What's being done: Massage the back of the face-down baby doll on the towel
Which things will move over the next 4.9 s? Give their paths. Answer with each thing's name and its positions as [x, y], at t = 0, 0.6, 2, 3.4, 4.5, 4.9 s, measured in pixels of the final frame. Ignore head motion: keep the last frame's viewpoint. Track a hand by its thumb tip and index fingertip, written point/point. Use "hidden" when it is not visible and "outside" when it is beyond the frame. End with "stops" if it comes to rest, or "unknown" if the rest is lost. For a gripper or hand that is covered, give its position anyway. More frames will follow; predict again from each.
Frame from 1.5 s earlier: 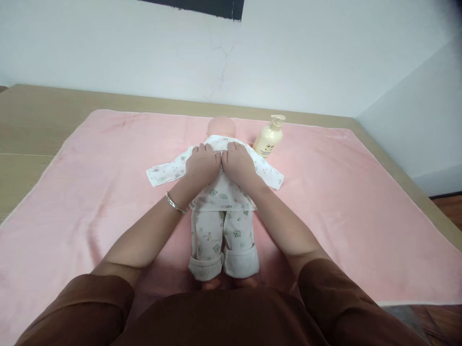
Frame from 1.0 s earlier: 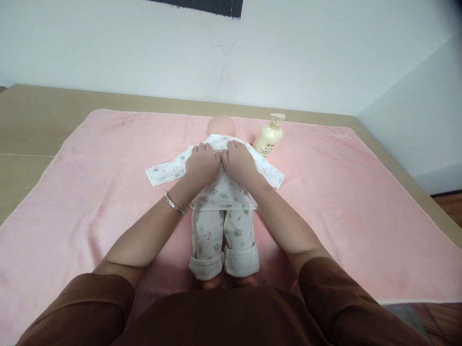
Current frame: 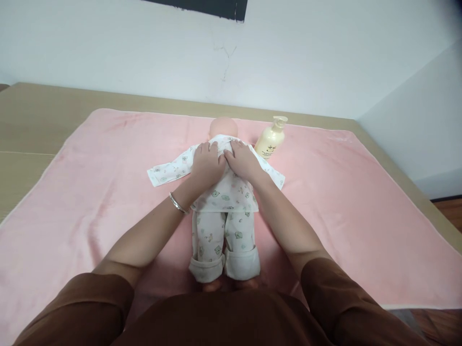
left hand: [220, 156]/[217, 146] [218, 151]/[217, 155] stops
right hand: [227, 150]/[228, 146] [227, 155]/[227, 162] [227, 152]/[226, 157] [226, 150]/[226, 149] stops

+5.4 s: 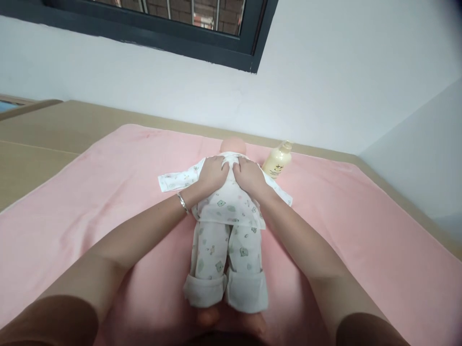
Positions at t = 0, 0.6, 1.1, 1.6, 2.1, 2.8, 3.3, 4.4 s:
baby doll in white patterned pajamas: [230, 211] [226, 221] [226, 219] [227, 220] [225, 219] stops
right hand: [236, 163]/[236, 164] [234, 170]/[236, 160] [231, 173]/[232, 160] [237, 170]/[234, 165] [233, 174]/[232, 161] [230, 169]/[225, 158] [233, 166]/[227, 154] [254, 155]/[249, 145]

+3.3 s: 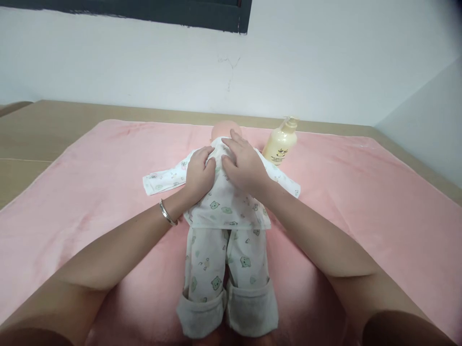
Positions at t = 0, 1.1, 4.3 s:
right hand: [225, 157]/[218, 144] [248, 141]/[242, 129] unknown

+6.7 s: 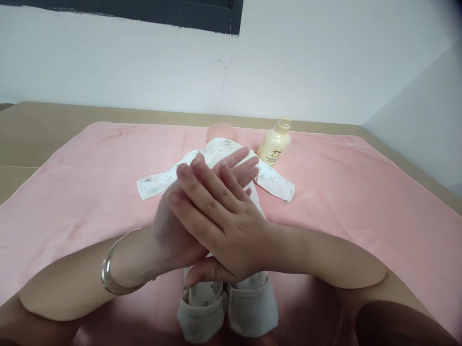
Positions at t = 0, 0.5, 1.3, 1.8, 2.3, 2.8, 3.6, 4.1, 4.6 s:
left hand: [259, 196]/[252, 160] [218, 169]/[240, 140] [208, 159]/[215, 149] [209, 159]/[216, 149] [210, 159]/[216, 150] [215, 161]/[217, 152] [210, 154]/[217, 158] [211, 155]/[214, 162] [215, 159]/[216, 162]

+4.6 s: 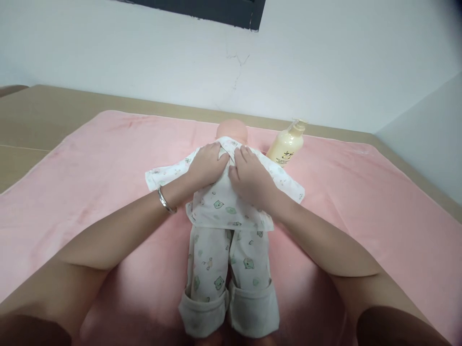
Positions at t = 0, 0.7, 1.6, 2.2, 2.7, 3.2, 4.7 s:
left hand: [225, 155]/[225, 158] [225, 165]/[226, 171] [223, 152]/[226, 155] [225, 151]/[225, 148] [228, 161]/[232, 151] [228, 159]/[230, 152] [228, 155]/[226, 152]
right hand: [233, 166]/[236, 148] [237, 156]/[235, 151] [233, 167]/[231, 151] [234, 160]/[238, 146] [233, 157]/[238, 142] unknown

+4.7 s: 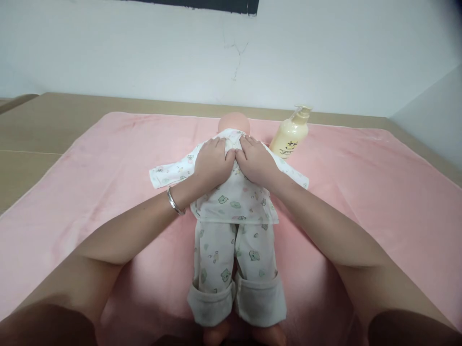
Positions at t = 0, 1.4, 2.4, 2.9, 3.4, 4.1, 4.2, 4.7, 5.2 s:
left hand: [229, 149]/[228, 147] [231, 159]/[230, 147] [228, 153]/[233, 150] [222, 151]/[227, 139] [220, 151]/[227, 140] [225, 147]/[229, 140] [226, 148]/[229, 141] [216, 144]/[222, 138] [250, 104]/[253, 102]
right hand: [238, 149]/[239, 139] [240, 151]/[238, 151] [235, 157]/[236, 142] [241, 150]/[232, 137] [236, 149]/[230, 132] [234, 151]/[234, 133] [234, 152]/[231, 136] [243, 147]/[238, 134] [295, 103]/[291, 80]

